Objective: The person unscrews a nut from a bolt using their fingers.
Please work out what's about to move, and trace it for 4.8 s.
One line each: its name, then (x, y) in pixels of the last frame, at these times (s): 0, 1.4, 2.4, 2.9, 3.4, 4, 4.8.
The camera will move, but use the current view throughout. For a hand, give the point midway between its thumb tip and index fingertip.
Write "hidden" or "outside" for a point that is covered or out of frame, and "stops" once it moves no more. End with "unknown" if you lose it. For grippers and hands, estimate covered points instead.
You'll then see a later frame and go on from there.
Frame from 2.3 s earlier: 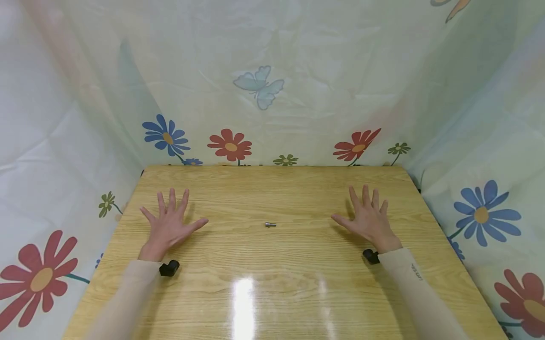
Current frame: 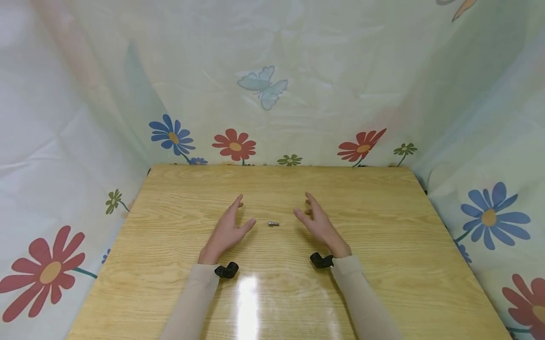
left hand: (261, 206) (278, 218) (282, 224) (283, 226) (282, 222) stops

